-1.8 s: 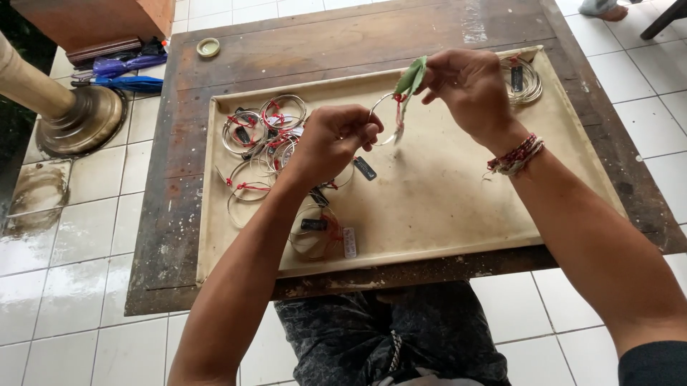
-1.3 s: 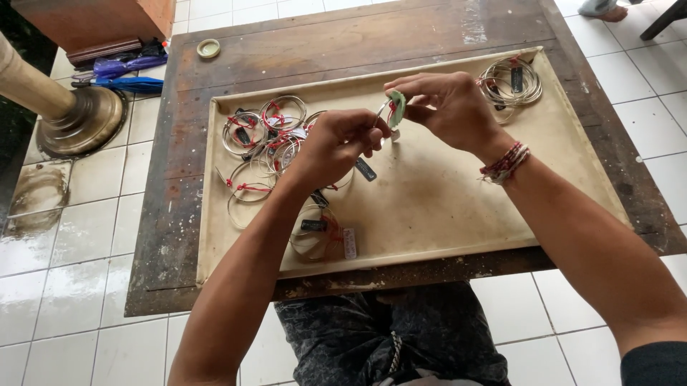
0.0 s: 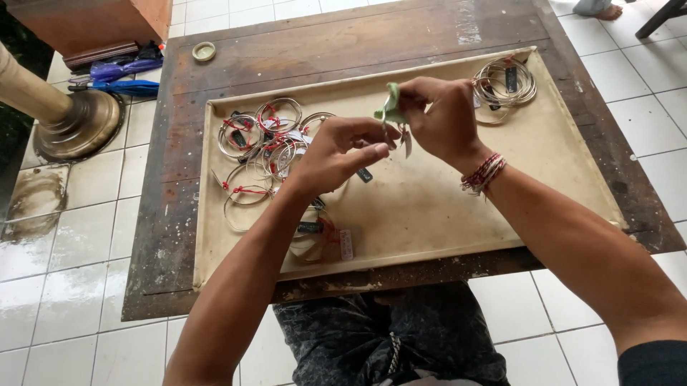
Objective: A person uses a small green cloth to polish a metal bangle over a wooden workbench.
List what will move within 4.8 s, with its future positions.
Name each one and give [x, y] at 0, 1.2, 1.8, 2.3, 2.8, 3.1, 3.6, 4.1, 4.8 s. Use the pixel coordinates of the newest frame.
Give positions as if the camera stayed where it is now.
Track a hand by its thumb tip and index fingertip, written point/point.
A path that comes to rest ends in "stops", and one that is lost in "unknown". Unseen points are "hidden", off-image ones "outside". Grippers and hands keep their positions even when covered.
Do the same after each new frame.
small green polishing cloth: [390, 106] [383, 109] [385, 108] [384, 105] [390, 100] [392, 98] [383, 112] stops
left hand: [393, 146]/[402, 137] [377, 128]/[382, 147] [377, 129]/[385, 142] [371, 118]/[380, 137] [391, 139]/[395, 139] [383, 138]/[391, 139] [383, 133]/[391, 139] [378, 127]/[382, 136] [378, 127]/[385, 137]
right hand: [396, 96]/[387, 94] [387, 98]/[379, 101] [391, 100]/[377, 98] [392, 96]/[378, 95] [398, 88]/[388, 86] [396, 104]/[382, 93] [389, 95]/[378, 92] [385, 104]/[372, 101] [383, 103]/[373, 103]

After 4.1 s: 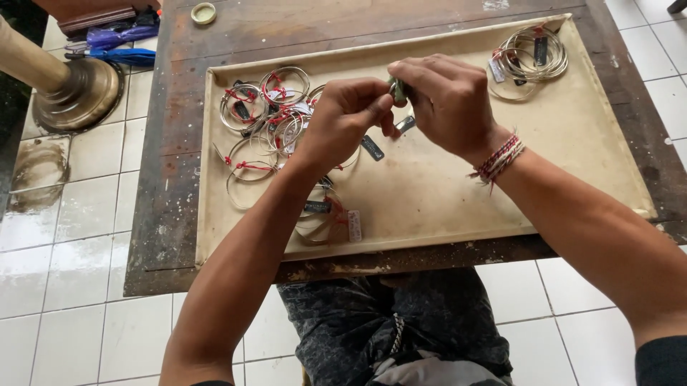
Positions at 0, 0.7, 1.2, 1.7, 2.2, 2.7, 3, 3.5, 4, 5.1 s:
small green polishing cloth: [398, 91] [397, 87] [400, 86] [403, 78] [404, 74] [403, 79] [397, 89] [398, 99] [405, 64] [405, 78]
silver bangle with red string and tag: [391, 99] [390, 97] [393, 98] [402, 87] [402, 86] [401, 91] [391, 100] [390, 105] [397, 78] [398, 93]
left hand: [395, 100]/[399, 110] [395, 101]/[402, 112] [397, 99]/[403, 114] [412, 105]/[414, 126] [401, 106]/[408, 119] [409, 111]/[416, 120] [400, 101]/[404, 120] [394, 99]/[395, 121] [397, 98]/[405, 111] [398, 93]/[409, 108]
right hand: [404, 74]/[390, 71] [401, 73]/[391, 73] [412, 80]/[390, 77] [413, 71]/[397, 70] [418, 59]/[402, 59] [417, 67]/[398, 65] [398, 77]/[389, 78] [390, 85]/[383, 77] [392, 81]/[390, 94] [421, 71]/[405, 78]

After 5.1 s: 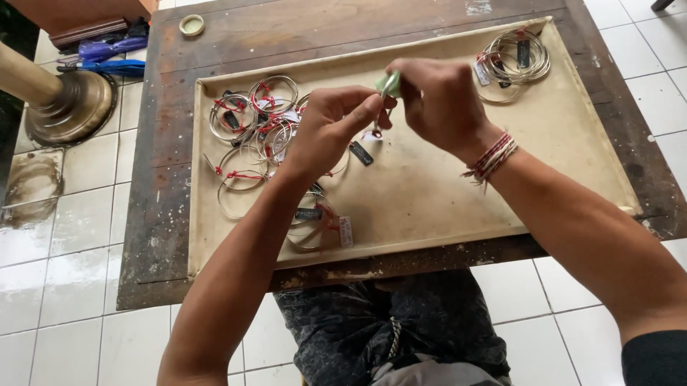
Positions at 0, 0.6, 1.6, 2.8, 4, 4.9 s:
small green polishing cloth: [390, 85] [391, 85] [389, 86] [386, 89] [433, 39] [508, 37]
silver bangle with red string and tag: [383, 100] [391, 93] [395, 99] [392, 104] [371, 72] [495, 56]
left hand: [382, 101]/[394, 114] [397, 118]/[402, 129] [406, 132]/[414, 131] [400, 121]/[406, 131] [349, 77]/[364, 88] [349, 70]/[352, 58]
right hand: [405, 78]/[390, 85] [402, 82]/[387, 81] [401, 101]/[379, 90] [400, 94]/[374, 88] [438, 27]/[420, 28] [507, 44]/[518, 28]

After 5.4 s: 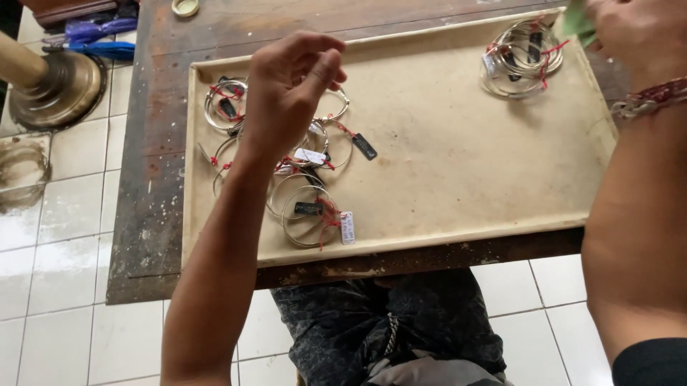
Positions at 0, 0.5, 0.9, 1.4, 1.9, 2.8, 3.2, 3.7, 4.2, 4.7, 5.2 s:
small green polishing cloth: [577, 21] [543, 20] [506, 18] [423, 47] [405, 83] [422, 93] [416, 101] [409, 108] [405, 106] [399, 118] [402, 112]
beaded silver bangle with white tag: [328, 102] [324, 104] [340, 79] [380, 88] [382, 97] [399, 102] [394, 106] [392, 114] [387, 107] stops
left hand: [340, 59]/[346, 51] [325, 126]/[328, 121] [337, 69]/[332, 76] [369, 77]/[364, 89] [376, 81]/[370, 93] [386, 96]/[395, 119] [393, 100]/[395, 124] [391, 112]/[396, 127] [386, 104]/[393, 116] [376, 119]/[391, 126] [384, 112]/[390, 122]

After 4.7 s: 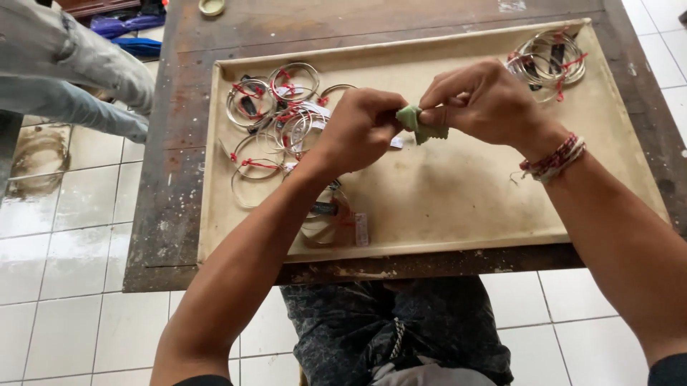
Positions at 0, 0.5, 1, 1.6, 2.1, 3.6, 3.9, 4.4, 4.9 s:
left hand: [395, 123]/[410, 130] [404, 116]/[409, 126] [392, 119]/[402, 133] [404, 112]/[406, 128] [403, 118]/[399, 133] [401, 125]/[383, 139] [405, 110]/[402, 125] [405, 113]/[403, 127] [407, 117]/[407, 129]

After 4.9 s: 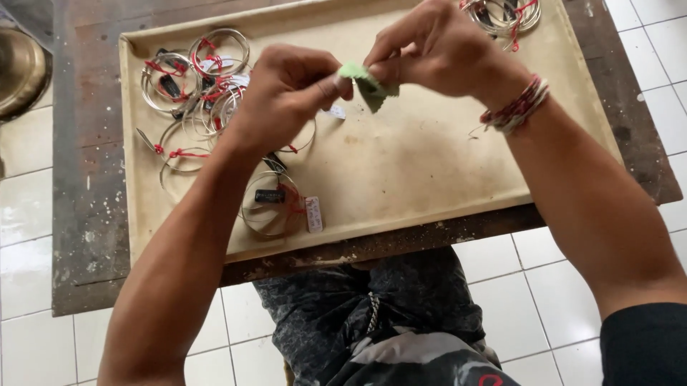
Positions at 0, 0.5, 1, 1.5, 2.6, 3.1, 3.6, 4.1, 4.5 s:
small green polishing cloth: [367, 86] [371, 82] [371, 80] [372, 77] [364, 82] [369, 82] [360, 83] [372, 74] [365, 70]
beaded silver bangle with white tag: [354, 79] [364, 73] [362, 72] [362, 68] [355, 67] [362, 67] [349, 73] [359, 67] [354, 59]
left hand: [350, 82]/[352, 95] [351, 73]/[351, 92] [351, 72]/[351, 92] [347, 66]/[349, 86] [350, 71]/[351, 89] [352, 73]/[351, 93] [351, 77]/[351, 95] [343, 68]/[343, 88] [337, 61]/[340, 79]
right hand: [365, 78]/[364, 77] [369, 73]/[369, 75] [370, 69]/[368, 74] [373, 66]/[367, 66] [358, 76]/[357, 77] [365, 73]/[365, 73] [360, 81]/[358, 77] [373, 65]/[368, 61] [384, 66]/[371, 61]

